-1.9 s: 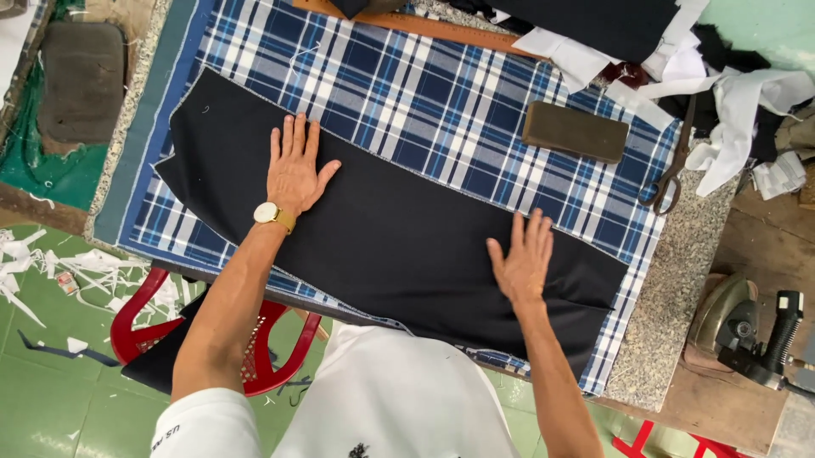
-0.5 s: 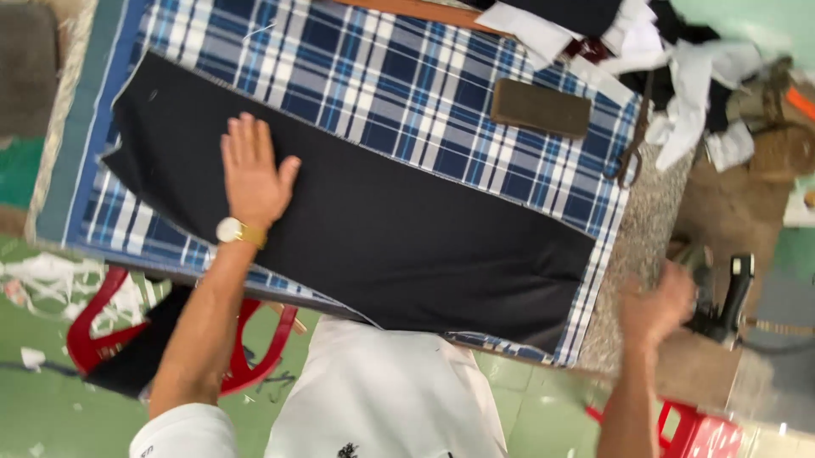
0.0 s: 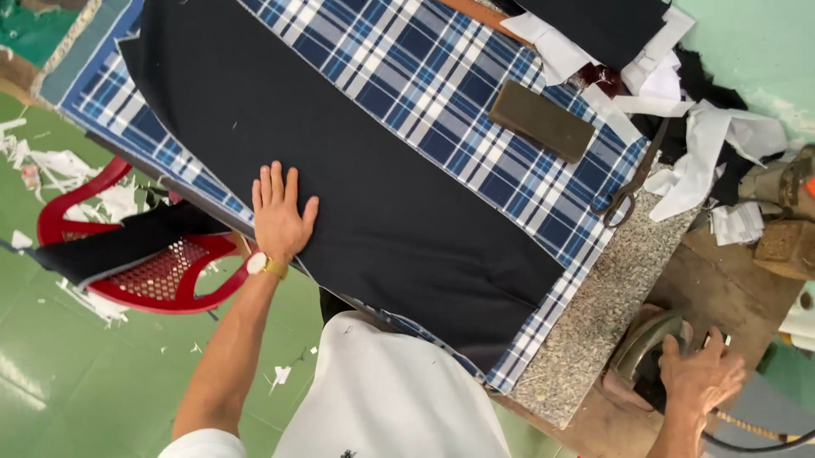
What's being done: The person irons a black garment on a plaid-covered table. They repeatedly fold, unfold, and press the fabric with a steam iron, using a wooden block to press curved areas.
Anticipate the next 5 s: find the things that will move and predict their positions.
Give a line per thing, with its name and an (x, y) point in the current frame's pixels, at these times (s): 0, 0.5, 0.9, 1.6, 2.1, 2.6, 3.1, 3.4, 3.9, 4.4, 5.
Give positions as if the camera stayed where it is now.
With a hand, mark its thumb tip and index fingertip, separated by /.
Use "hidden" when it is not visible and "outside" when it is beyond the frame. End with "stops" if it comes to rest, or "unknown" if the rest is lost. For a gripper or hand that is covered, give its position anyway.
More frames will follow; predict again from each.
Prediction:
steam iron with black handle: (662, 360) (660, 363) (654, 369) (450, 217) (275, 71) (342, 127) (475, 206) (418, 182) (245, 50) (224, 8) (316, 123)
left hand: (315, 196)/(294, 168) (316, 200)/(294, 171) (318, 200)/(294, 172) (313, 200)/(290, 171) (310, 195)/(285, 166) (311, 196)/(288, 167) (313, 199)/(290, 171) (312, 198)/(289, 170) (303, 194)/(281, 164) (299, 192)/(277, 163) (305, 198)/(282, 169)
right hand: (669, 338)/(718, 331) (679, 351)/(701, 364) (674, 341)/(673, 366) (440, 192)/(474, 202) (242, 39)/(285, 50) (325, 102)/(362, 116) (467, 182)/(496, 194) (408, 164)/(440, 174) (215, 24)/(262, 43) outside (303, 90)/(339, 109)

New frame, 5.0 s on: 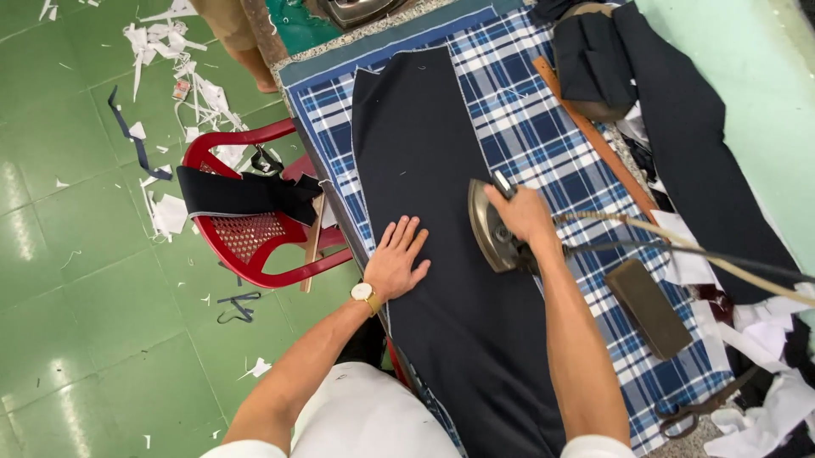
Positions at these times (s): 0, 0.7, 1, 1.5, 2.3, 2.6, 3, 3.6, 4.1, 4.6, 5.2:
steam iron with black handle: (499, 226) (570, 353) (539, 258) (485, 115) (480, 142) (510, 253) (581, 431) outside outside outside outside
left hand: (431, 261)/(427, 229) (431, 263)/(427, 232) (431, 261)/(427, 229) (428, 257)/(426, 224) (430, 258)/(426, 226) (431, 266)/(427, 234) (430, 275)/(426, 245) (364, 311)/(360, 299) (398, 328)/(388, 319) (402, 309)/(376, 316) (397, 312)/(382, 321)
right hand: (490, 188)/(508, 215) (547, 291)/(568, 319) (506, 226)/(533, 251) (459, 94)/(482, 117) (456, 116)/(473, 144) (487, 205)/(505, 233) (547, 325)/(564, 354) outside outside outside (391, 286)/(360, 277)

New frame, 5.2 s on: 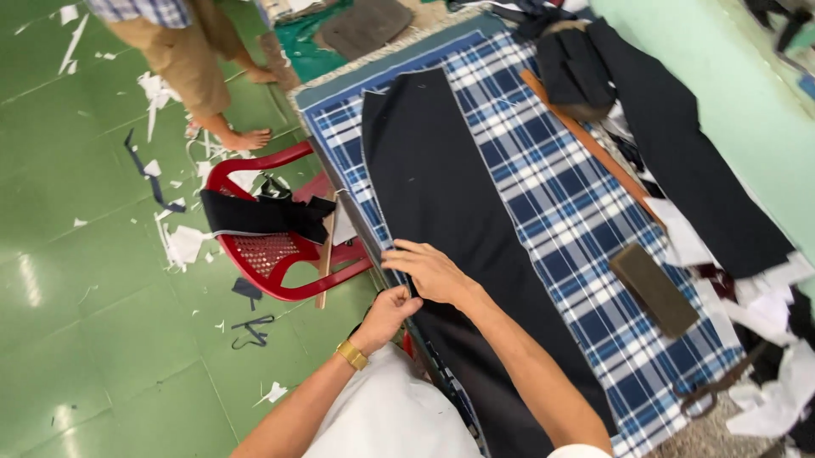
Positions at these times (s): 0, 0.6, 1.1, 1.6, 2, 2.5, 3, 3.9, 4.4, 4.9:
black trouser fabric panel: (461, 254) (465, 251) (407, 266) (385, 265) (457, 264) (465, 235) (480, 229) (482, 202) (441, 243) (431, 236)
left hand: (420, 300)/(406, 309) (451, 319)/(444, 319) (352, 229)/(378, 225) (290, 116)/(311, 105) (466, 72)/(461, 71) (398, 125)/(370, 138) (410, 118)/(402, 125) (405, 109)/(396, 103) (349, 150)/(344, 133) (472, 177)/(477, 142)
right hand: (414, 273)/(386, 265) (549, 247)/(546, 227) (510, 343)/(506, 324) (535, 404)/(527, 399) (572, 365)/(569, 370) (559, 424)/(536, 438) (575, 412)/(574, 435) (602, 378)/(604, 376) (559, 430)/(556, 427) (564, 358)/(598, 363)

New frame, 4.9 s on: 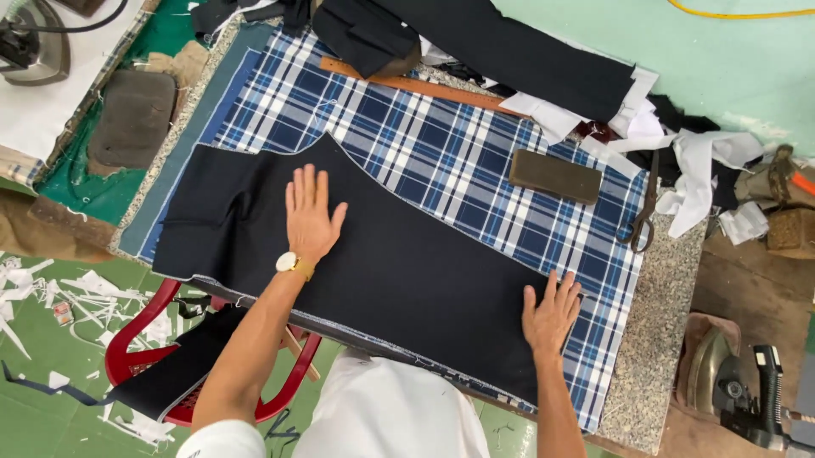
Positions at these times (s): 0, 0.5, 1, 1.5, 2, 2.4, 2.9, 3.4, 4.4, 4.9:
steam iron with black handle: (732, 384) (732, 384) (742, 385) (739, 382) (620, 349) (374, 223) (293, 129) (412, 215) (523, 264) (330, 165)
left hand: (345, 203)/(323, 171) (366, 215)/(348, 185) (469, 292)/(449, 261) (522, 327)/(516, 293) (336, 254)/(307, 231) (320, 246)/(290, 222) stops
right hand: (528, 289)/(554, 272) (558, 312)/(580, 292) (751, 365)/(793, 355) (736, 352)/(749, 375) (602, 318)/(615, 323) (354, 225)/(377, 216) (285, 107)/(309, 121) (381, 205)/(399, 214) (493, 276)/(506, 263) (307, 161)/(332, 157)

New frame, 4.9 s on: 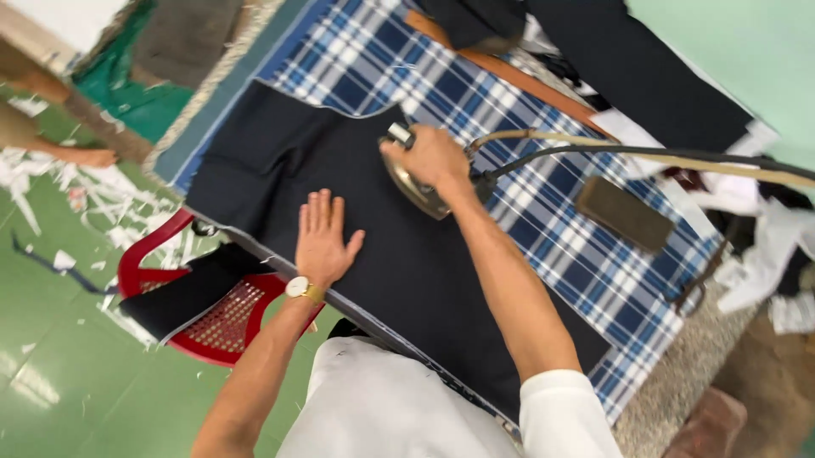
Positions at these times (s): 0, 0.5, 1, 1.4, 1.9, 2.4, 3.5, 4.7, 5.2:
black trouser fabric panel: (382, 252) (382, 252) (382, 252) (382, 252) (382, 252) (382, 252) (440, 249) (434, 223) (432, 221)
steam iron with black handle: (420, 176) (412, 148) (530, 289) (637, 389) outside (726, 455) stops
left hand: (364, 232)/(339, 199) (361, 232)/(337, 198) (367, 234)/(344, 201) (370, 235)/(349, 202) (375, 239)/(355, 206) (356, 254)/(335, 232) (358, 105)/(361, 98) (287, 195)/(291, 204) (424, 230)/(425, 196)
right hand: (381, 147)/(406, 146) (377, 104)/(403, 127) (517, 261)/(531, 281) (654, 351)/(652, 380) (773, 436)/outside (779, 441)/outside (618, 352)/(624, 343) (562, 412)/(564, 394) (485, 306)/(510, 291)

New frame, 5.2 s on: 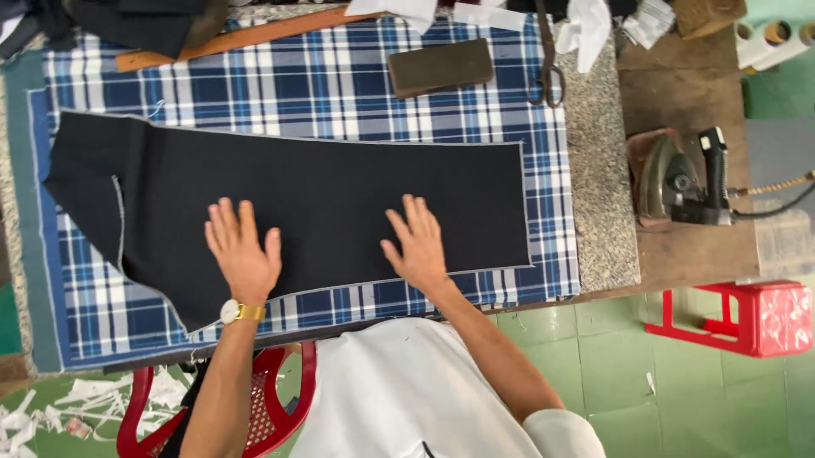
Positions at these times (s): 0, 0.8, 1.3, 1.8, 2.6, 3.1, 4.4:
steam iron with black handle: (679, 181) (679, 181) (679, 181) (684, 184) (581, 217) (279, 188) (529, 173)
left hand: (275, 228)/(246, 202) (347, 215)/(325, 186) (398, 213)/(378, 185) (402, 211)/(383, 184) (356, 218)/(337, 193) (236, 239)/(205, 220) (236, 238)/(206, 219)
right hand: (385, 240)/(388, 212) (518, 210)/(537, 187) (600, 158)/(620, 135) (702, 161)/(716, 148) (575, 180)/(592, 185) (208, 176)/(248, 163) (524, 130)/(536, 155)

